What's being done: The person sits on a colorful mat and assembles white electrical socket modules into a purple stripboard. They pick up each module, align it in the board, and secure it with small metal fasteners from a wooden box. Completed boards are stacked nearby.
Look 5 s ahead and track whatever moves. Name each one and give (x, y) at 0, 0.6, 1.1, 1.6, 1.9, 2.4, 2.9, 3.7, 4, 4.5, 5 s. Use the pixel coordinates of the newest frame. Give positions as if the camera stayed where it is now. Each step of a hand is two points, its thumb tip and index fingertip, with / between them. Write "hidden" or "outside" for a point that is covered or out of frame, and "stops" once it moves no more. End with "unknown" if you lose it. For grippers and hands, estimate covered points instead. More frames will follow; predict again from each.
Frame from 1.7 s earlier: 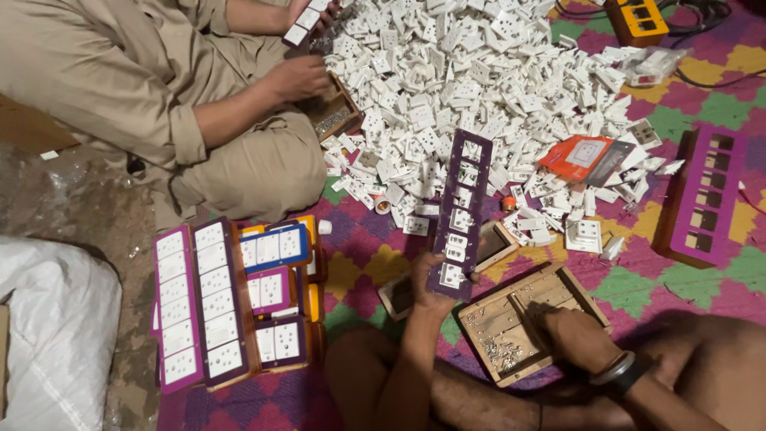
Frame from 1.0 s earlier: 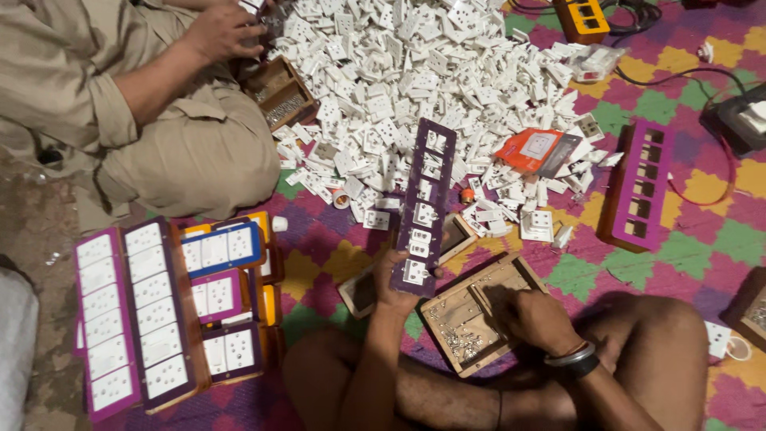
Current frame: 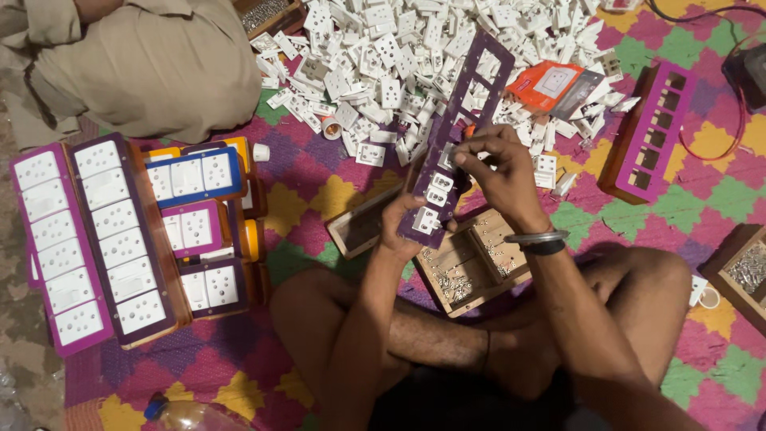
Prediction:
dark purple switchboard faceplate: (458, 141) (462, 150) (457, 151) (461, 156) (463, 153) (463, 152) (462, 156) (485, 146) (477, 160) (391, 138) (400, 143)
white socket module: hidden hidden hidden hidden hidden hidden hidden hidden hidden (473, 162) (476, 146)
left hand: (418, 198)/(441, 174) (427, 205)/(437, 158) (427, 203)/(433, 160) (435, 206)/(441, 160) (438, 208)/(445, 160) (439, 209)/(443, 158) (442, 208)/(448, 160) (444, 219)/(450, 167) (442, 214)/(426, 153) (386, 184)/(344, 149) (383, 191)/(351, 151)
right hand: (457, 155)/(458, 146) (452, 159)/(454, 152) (448, 159)/(456, 157) (454, 150)/(468, 140) (461, 150)/(475, 143) (461, 155)/(481, 139) (462, 159)/(479, 144) (496, 134)/(488, 137) (498, 150)/(487, 149) (478, 155)/(476, 143) (449, 140)/(445, 138)

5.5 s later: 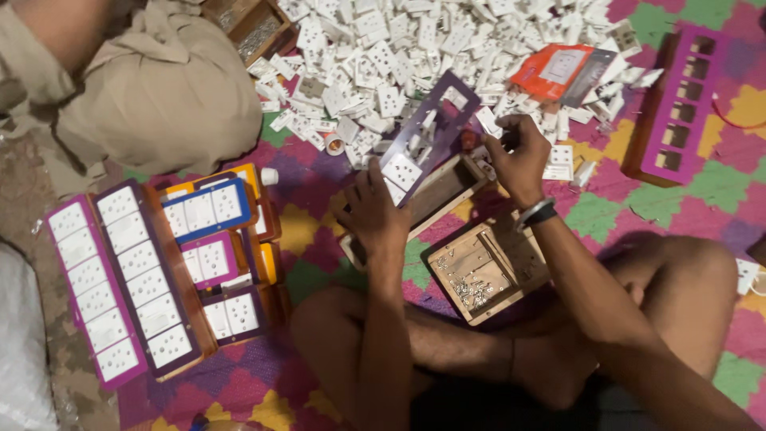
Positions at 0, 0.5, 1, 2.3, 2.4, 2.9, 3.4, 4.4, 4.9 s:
dark purple switchboard faceplate: (419, 150) (378, 144) (397, 149) (478, 185) (477, 184) (456, 181) (423, 168) (361, 144) (380, 163)
white socket module: hidden hidden hidden (483, 182) (483, 183) (459, 180) (427, 165) (364, 141) (387, 159)
left hand: (407, 198)/(371, 159) (380, 192)/(331, 164) (394, 203)/(347, 171) (453, 223)/(435, 171) (449, 226)/(433, 175) (430, 224)/(413, 174) (391, 219)/(370, 163) (339, 219)/(299, 150) (354, 217)/(329, 149)
right hand: (486, 127)/(503, 115) (468, 126)/(464, 109) (402, 116)/(406, 102) (489, 177)/(481, 163) (497, 182)/(483, 161) (509, 254)/(511, 230) (455, 313)/(463, 293) (418, 294)/(441, 283) (436, 369)/(453, 347)

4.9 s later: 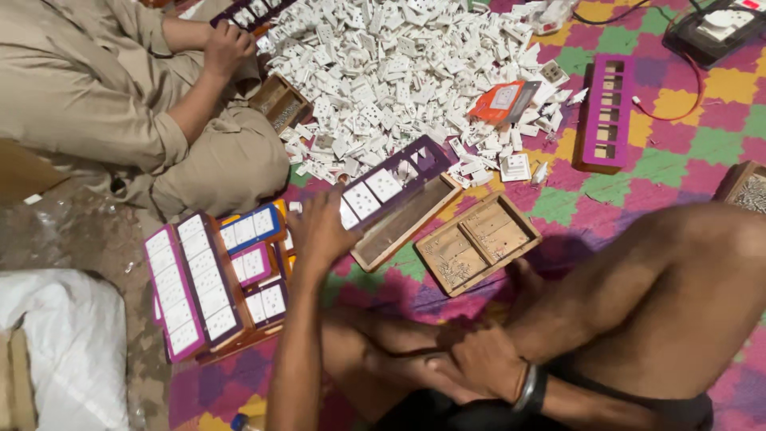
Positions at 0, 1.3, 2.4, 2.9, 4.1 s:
dark purple switchboard faceplate: (378, 188) (457, 222) (446, 223) (450, 219) (452, 222)
white socket module: (383, 184) (461, 220) (449, 219) (453, 216) (458, 216)
left hand: (362, 233)/(337, 181) (442, 266)/(421, 218) (437, 260)/(410, 219) (438, 259)/(415, 215) (446, 265)/(418, 220)
right hand: (447, 363)/(463, 345) (473, 220)/(479, 208) (465, 288)/(458, 277) (478, 232)/(470, 229) (464, 223)/(479, 212)

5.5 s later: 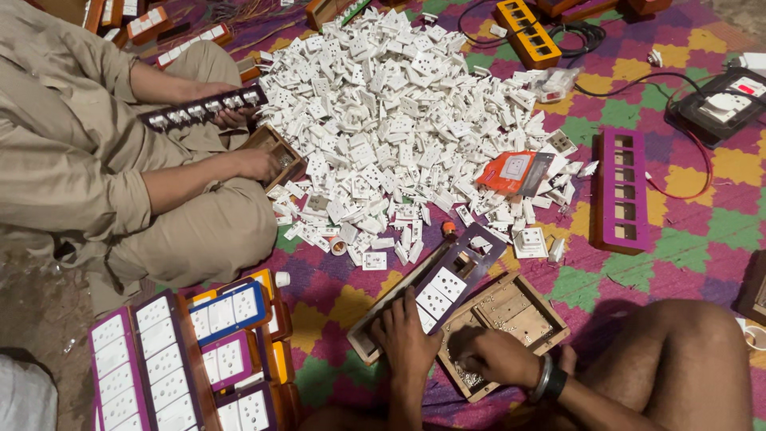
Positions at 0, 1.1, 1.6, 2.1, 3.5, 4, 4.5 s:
dark purple switchboard faceplate: (445, 287) (465, 293) (464, 302) (466, 298) (462, 300) (398, 293) (409, 291)
white socket module: (448, 284) (469, 290) (460, 301) (470, 293) (463, 296) (398, 282) (410, 280)
left hand: (441, 332)/(407, 288) (457, 339)/(427, 288) (456, 347)/(431, 290) (454, 342)/(432, 290) (456, 346)/(467, 301) (397, 304)/(393, 268) (397, 296)/(400, 266)
right hand: (469, 367)/(469, 362) (482, 277)/(477, 273) (467, 287)/(474, 284) (467, 285)/(479, 281) (488, 267)/(484, 259) (479, 315)/(480, 302) (481, 331)/(484, 324)

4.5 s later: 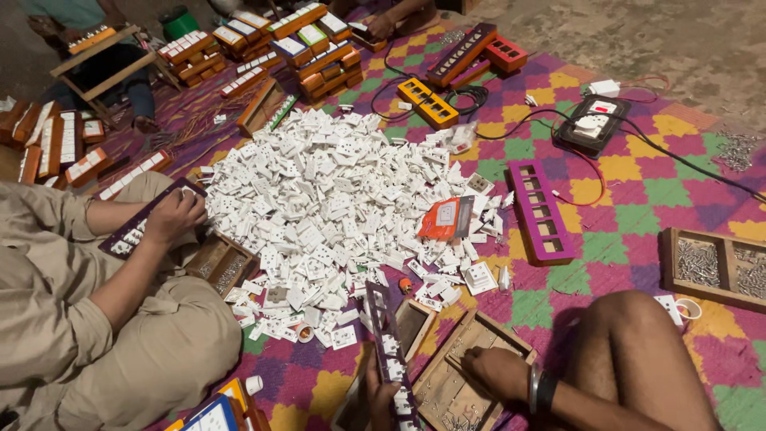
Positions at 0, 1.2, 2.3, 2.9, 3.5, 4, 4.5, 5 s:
dark purple switchboard faceplate: (390, 357) (413, 345) (433, 324) (438, 320) (445, 320) (447, 325) (440, 330) (435, 329)
white socket module: (389, 345) (409, 326) (429, 308) (433, 307) (438, 302) (440, 305) (433, 309) (428, 311)
left hand: (379, 366)/(377, 333) (405, 353)/(417, 329) (425, 356)/(438, 314) (431, 353)/(441, 311) (437, 340)/(451, 316) (437, 345)/(452, 319) (430, 350)/(446, 324) (432, 348)/(447, 323)
right hand: (471, 376)/(472, 368) (488, 370)/(491, 369) (471, 302)/(469, 292) (452, 301)/(456, 296) (456, 300)/(452, 292) (457, 309)/(453, 302) (458, 322)/(451, 305) (451, 338)/(441, 310)

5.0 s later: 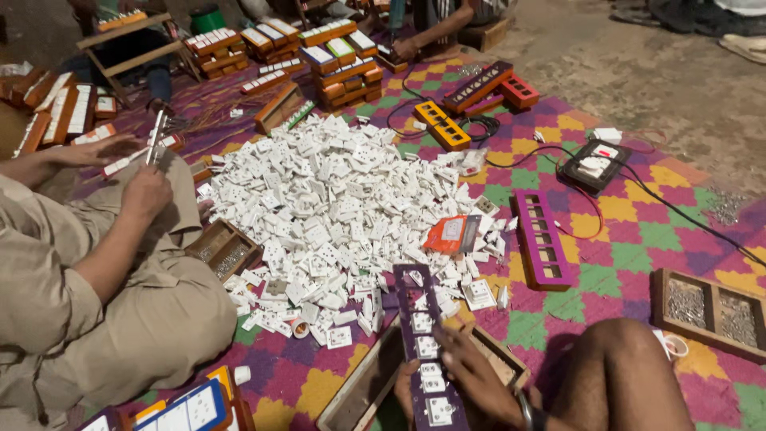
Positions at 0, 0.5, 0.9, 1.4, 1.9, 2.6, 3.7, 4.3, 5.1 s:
dark purple switchboard faceplate: (426, 342) (434, 342) (414, 350) (418, 351) (424, 351) (431, 349) (444, 333) (448, 333) (442, 342)
white socket module: (421, 323) (431, 321) (408, 329) (413, 331) (419, 329) (425, 327) (442, 316) (446, 320) hidden
left hand: (421, 361)/(439, 338) (421, 365)/(436, 336) (411, 370)/(426, 343) (412, 372)/(427, 346) (418, 371)/(431, 347) (422, 365)/(432, 340) (438, 354)/(457, 324) (443, 358)/(445, 322) (434, 355)/(440, 332)
right hand: (442, 353)/(435, 325) (460, 346)/(453, 320) (465, 395)/(459, 386) (458, 385)/(473, 389) (477, 398)/(465, 393) (465, 388)/(471, 382) (442, 281)/(445, 281) (445, 314)/(442, 308) (434, 316)/(435, 310)

